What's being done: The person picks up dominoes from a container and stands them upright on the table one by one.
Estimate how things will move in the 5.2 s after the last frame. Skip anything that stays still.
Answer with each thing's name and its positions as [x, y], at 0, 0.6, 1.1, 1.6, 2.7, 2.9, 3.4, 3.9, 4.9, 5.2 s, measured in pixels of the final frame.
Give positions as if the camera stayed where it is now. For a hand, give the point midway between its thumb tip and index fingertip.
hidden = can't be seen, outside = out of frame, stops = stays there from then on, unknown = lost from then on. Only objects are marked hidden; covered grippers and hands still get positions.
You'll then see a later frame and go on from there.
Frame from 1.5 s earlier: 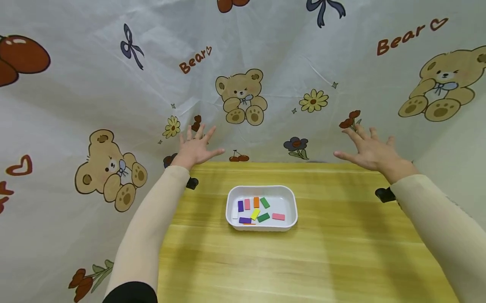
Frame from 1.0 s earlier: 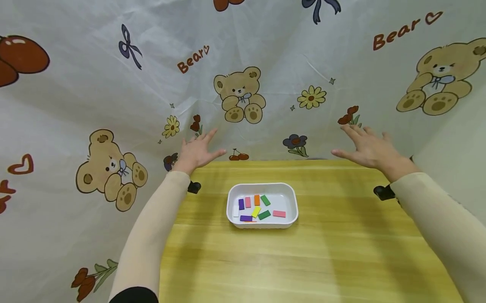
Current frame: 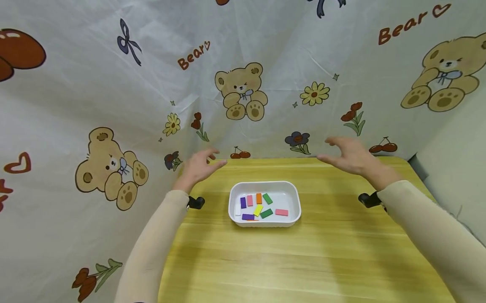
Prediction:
left hand: [226, 157] [234, 166] [235, 172] [236, 176] [236, 188] stops
right hand: [326, 149] [313, 156] [303, 165] [292, 177] [277, 198] [276, 200] [277, 203] [277, 210] [282, 215] [282, 215]

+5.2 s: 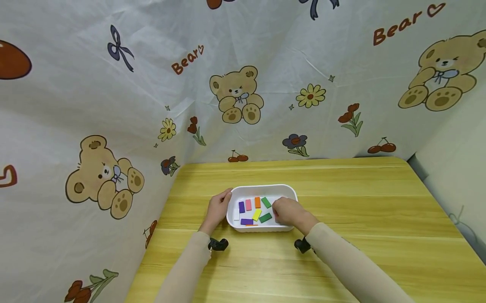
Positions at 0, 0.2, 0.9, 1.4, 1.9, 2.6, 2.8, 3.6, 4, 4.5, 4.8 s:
pink domino: hidden hidden [276, 213] [275, 207] [276, 200] [283, 195] [284, 195] [294, 190] [302, 186] [304, 191] [304, 194]
right hand: [281, 218] [281, 218] [279, 216] [275, 209] [277, 202] [285, 197] [287, 196] [297, 190] [305, 187] [306, 192] [308, 194]

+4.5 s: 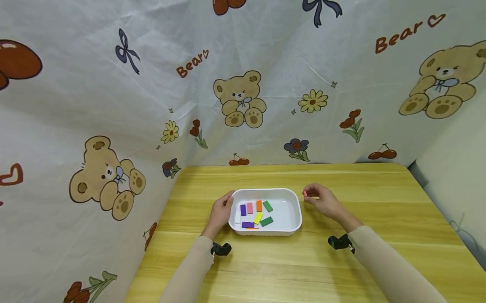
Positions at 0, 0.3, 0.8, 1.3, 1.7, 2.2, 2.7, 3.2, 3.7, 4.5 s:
right hand: [308, 196] [309, 198] [309, 202] [309, 202] [309, 202] [309, 201] [312, 200] [309, 200] [302, 201] [290, 201]

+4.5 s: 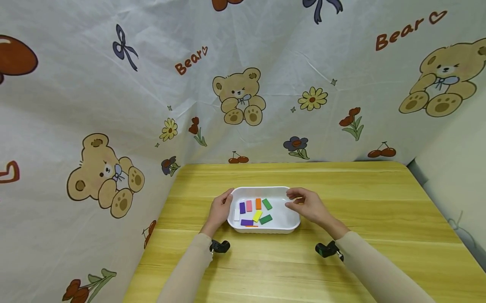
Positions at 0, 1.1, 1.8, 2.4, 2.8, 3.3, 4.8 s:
right hand: [290, 200] [272, 204] [266, 212] [266, 216] [266, 219] [266, 222] [265, 223]

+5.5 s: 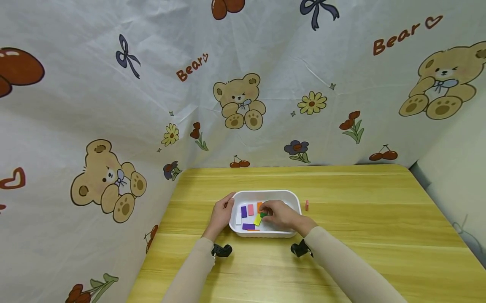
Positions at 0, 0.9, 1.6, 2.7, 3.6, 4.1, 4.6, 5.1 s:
green domino: [265, 215] [269, 208] [285, 197] [307, 192] [315, 199] [315, 203] stops
right hand: [265, 217] [271, 211] [286, 198] [309, 193] [318, 198] [317, 202] [316, 205] [315, 205]

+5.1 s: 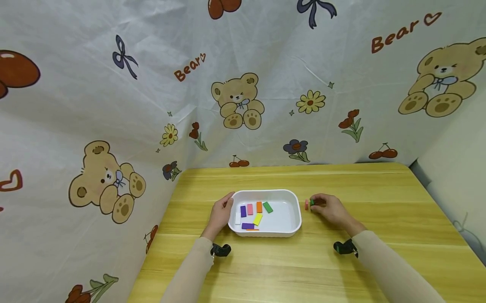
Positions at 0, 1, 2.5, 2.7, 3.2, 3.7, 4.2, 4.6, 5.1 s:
right hand: [315, 205] [316, 202] [297, 198] [292, 199] [284, 200] [277, 200] [271, 199] [268, 201] [268, 206]

